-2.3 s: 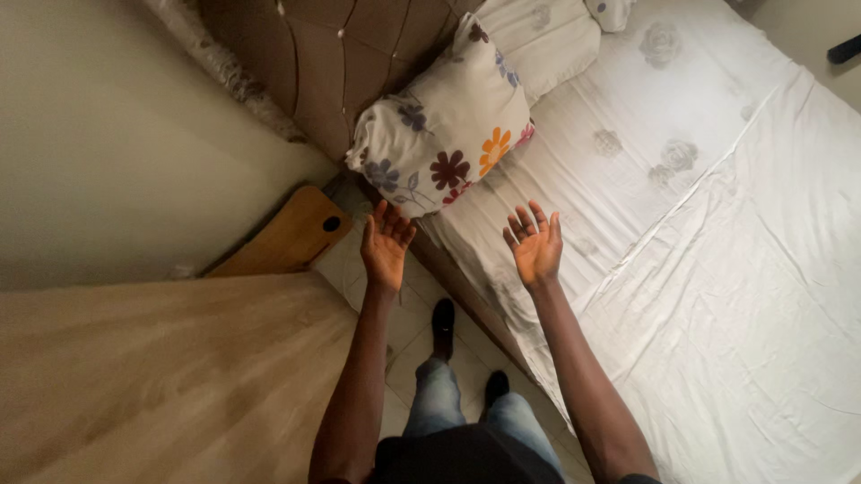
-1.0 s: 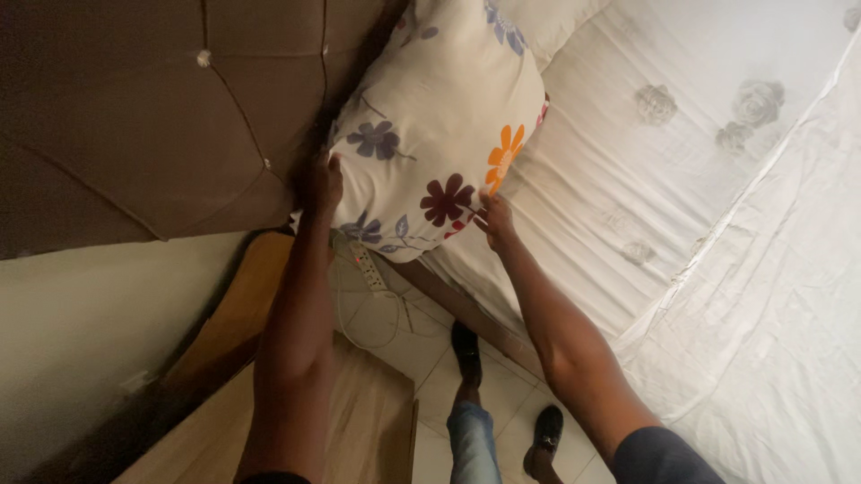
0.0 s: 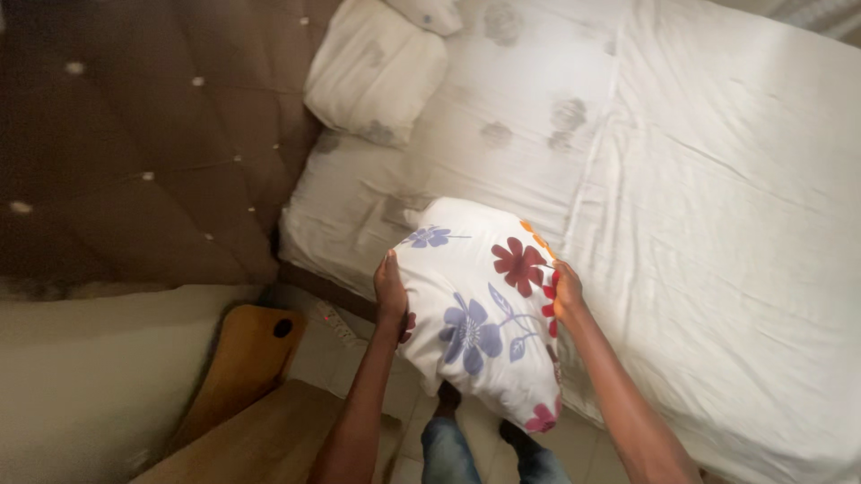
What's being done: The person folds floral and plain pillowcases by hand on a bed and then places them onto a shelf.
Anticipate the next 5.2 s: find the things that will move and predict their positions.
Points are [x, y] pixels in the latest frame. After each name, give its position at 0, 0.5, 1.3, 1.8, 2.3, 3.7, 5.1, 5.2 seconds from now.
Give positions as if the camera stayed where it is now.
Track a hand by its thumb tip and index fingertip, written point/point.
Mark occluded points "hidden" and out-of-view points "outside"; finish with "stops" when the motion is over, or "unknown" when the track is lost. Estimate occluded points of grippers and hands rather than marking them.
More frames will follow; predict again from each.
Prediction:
floral pillowcase: [478, 307] [634, 326] [680, 303] [659, 305] [640, 319] [760, 395] [720, 458] [728, 453]
left hand: [389, 257]/[407, 257] [553, 258]/[558, 258] [605, 354]/[598, 354] [561, 360]/[546, 337] [557, 347]/[547, 340] [790, 409]/[784, 349] [772, 401]/[762, 375] [784, 396]/[776, 371]
right hand: [555, 258]/[549, 255] [746, 296]/[739, 291] [708, 388]/[695, 381] [668, 416]/[669, 412] [648, 406]/[642, 417] outside [738, 483]/[727, 432] [720, 476]/[717, 428]

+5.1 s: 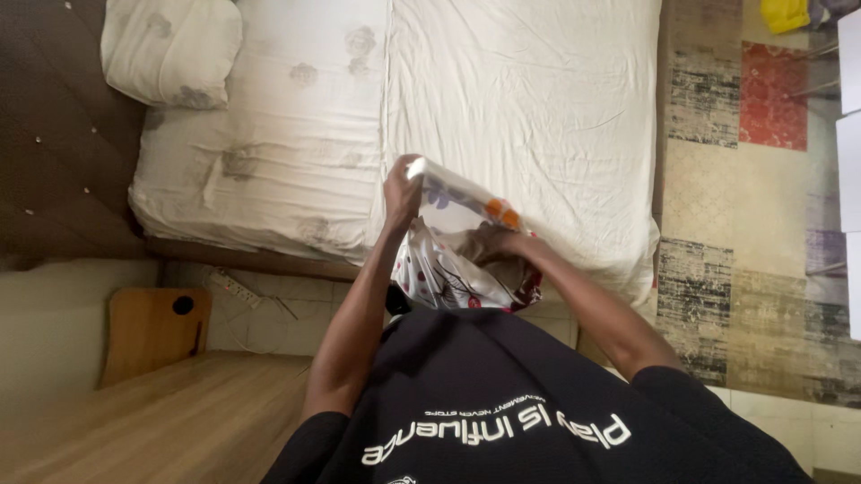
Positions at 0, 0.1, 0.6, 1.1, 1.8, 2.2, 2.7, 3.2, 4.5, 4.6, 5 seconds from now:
floral pillowcase: [460, 249] [462, 241] [455, 202] [468, 221] [471, 243] [479, 245] [476, 247] [486, 230] [428, 253] [431, 252] [457, 231]
cream satin pillow: hidden hidden hidden [456, 193] [472, 214] [502, 200] [480, 209] [442, 215] [527, 168] [545, 161] [638, 125]
left hand: [421, 173]/[419, 160] [420, 164]/[419, 151] [421, 188]/[412, 158] [397, 240]/[403, 235] [471, 196]/[474, 184] [462, 174]/[462, 167] [460, 168]/[457, 168] [386, 178]/[382, 168] [405, 178]/[410, 174] stops
right hand: [482, 265]/[476, 234] [471, 265]/[464, 232] [477, 183]/[479, 172] [498, 160]/[497, 150] [499, 199]/[498, 179] [532, 231]/[545, 202] [473, 198]/[474, 154] [466, 208]/[457, 184] [587, 162]/[588, 150] [621, 155]/[626, 138] [736, 134]/[716, 130]

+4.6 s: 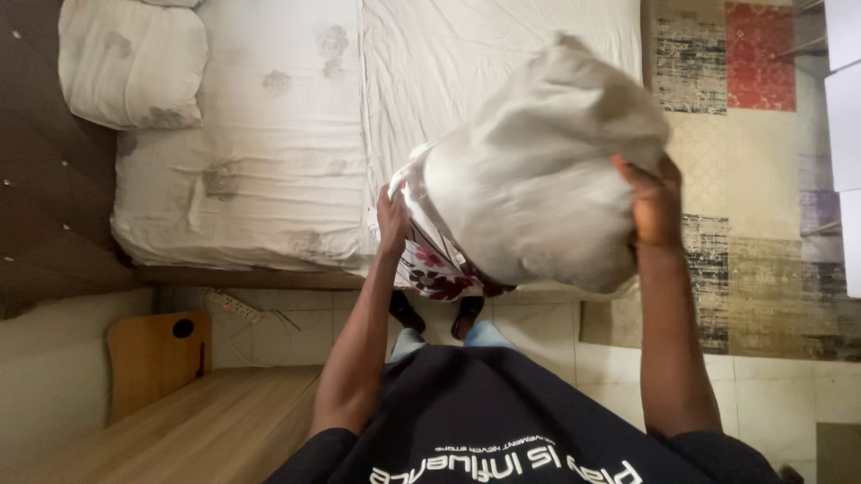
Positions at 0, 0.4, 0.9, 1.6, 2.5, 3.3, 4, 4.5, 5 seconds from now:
floral pillowcase: [428, 262] [453, 238] [458, 229] [466, 226] [447, 226] [438, 182] [450, 197] [432, 207] [443, 207]
cream satin pillow: [538, 175] [634, 123] [556, 140] [512, 140] stops
cream satin pillow: hidden hidden hidden hidden hidden [428, 214] [436, 230] [431, 237] [448, 234]
left hand: [397, 191]/[401, 187] [401, 191]/[405, 187] [412, 197]/[416, 191] [420, 200]/[424, 197] [439, 229]/[446, 214] [417, 247]/[359, 209] [351, 231]/[352, 224] [416, 255]/[406, 219] [442, 243]/[445, 219]
right hand: [618, 165]/[621, 145] [735, 131]/[713, 122] [608, 129]/[590, 127] [512, 188]/[504, 187] [459, 221]/[454, 218] [457, 184]/[455, 179] [501, 191]/[483, 192] [459, 215]/[447, 216] [491, 207]/[501, 228]

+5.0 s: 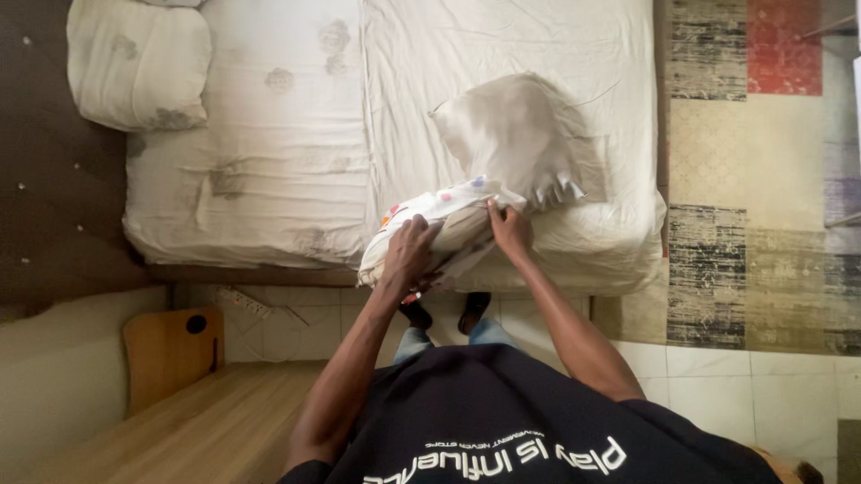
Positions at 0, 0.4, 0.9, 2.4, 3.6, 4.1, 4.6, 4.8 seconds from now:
floral pillowcase: [441, 208] [434, 206] [400, 198] [416, 234] [396, 267] [416, 274] [421, 271] [424, 268]
cream satin pillow: [447, 235] [448, 234] [410, 215] [387, 202] [393, 230] [427, 218] [413, 224] [426, 212]
left hand: [440, 246]/[442, 222] [432, 271]/[439, 235] [394, 232]/[390, 207] [338, 192]/[359, 182] [335, 201]/[327, 168] [351, 196]/[340, 192] [443, 201]/[421, 132] [424, 172]/[418, 152]
right hand: [492, 208]/[502, 228] [500, 196]/[496, 199] [445, 231]/[444, 219] [450, 193]/[463, 169] [424, 206]/[393, 190] [474, 184]/[453, 157] [404, 194]/[409, 141] [451, 170]/[445, 132]

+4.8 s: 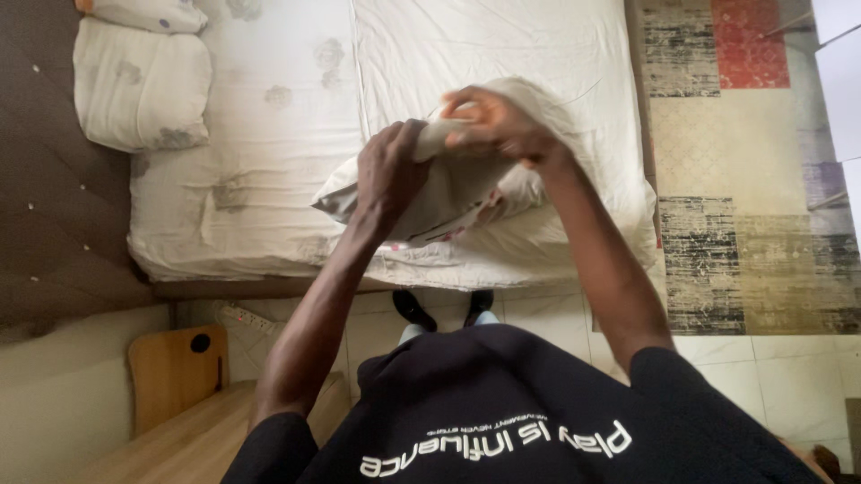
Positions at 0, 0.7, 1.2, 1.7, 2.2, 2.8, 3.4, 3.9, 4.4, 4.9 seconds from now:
floral pillowcase: [437, 238] [430, 230] [461, 213] [429, 221] [429, 221] [429, 221] [429, 221] [429, 221] [426, 217] [423, 213]
cream satin pillow: [437, 181] [388, 167] [368, 119] [402, 129] [474, 159] [611, 118] [621, 94] [611, 111] stops
left hand: [432, 147]/[426, 127] [360, 125]/[345, 87] [273, 61]/[235, 23] [388, 97]/[369, 64] [421, 127]/[404, 103] [530, 207]/[527, 202] [510, 241]/[506, 237] [470, 246]/[468, 242] [401, 254]/[367, 246] [397, 231]/[394, 237]
right hand: [458, 142]/[450, 110] [470, 184]/[470, 179] [495, 175]/[489, 176] [456, 153]/[486, 73] [507, 170]/[519, 141] [613, 120]/[650, 101] [604, 118]/[626, 101] [513, 188]/[510, 188] [447, 177]/[459, 179] [468, 181]/[466, 176]

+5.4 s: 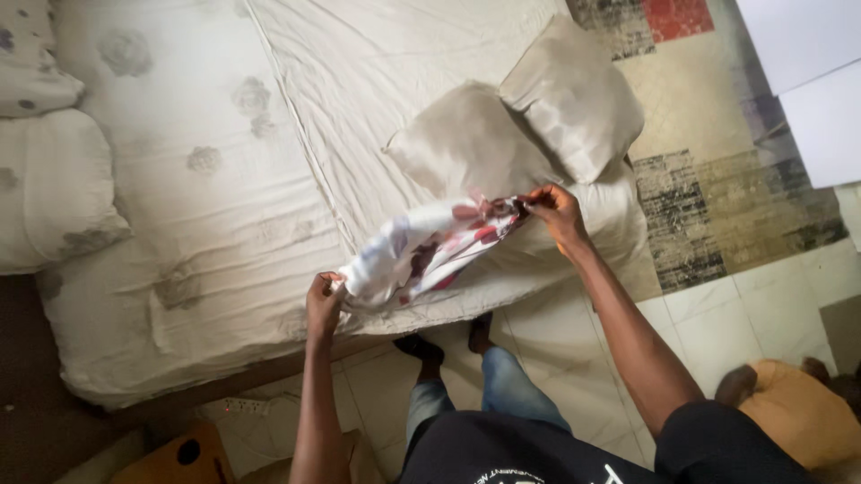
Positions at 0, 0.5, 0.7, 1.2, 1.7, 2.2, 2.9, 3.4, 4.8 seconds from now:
floral pillowcase: [428, 249] [435, 265] [410, 282] [421, 272] [444, 254] [427, 260] [395, 290] [378, 274] [363, 250]
left hand: [347, 280]/[342, 274] [303, 286]/[304, 282] [324, 279]/[338, 268] [281, 313]/[272, 293] [316, 314]/[290, 275] [282, 316]/[287, 295] [194, 306]/[183, 311] [207, 302]/[178, 312] [165, 283]/[178, 268]
right hand: [530, 205]/[531, 196] [599, 242]/[552, 224] [492, 301]/[455, 266] [527, 188]/[522, 166] [554, 166]/[558, 165] [537, 189]/[537, 176] [551, 213]/[518, 183] [520, 161]/[493, 149] [493, 116]/[475, 122]

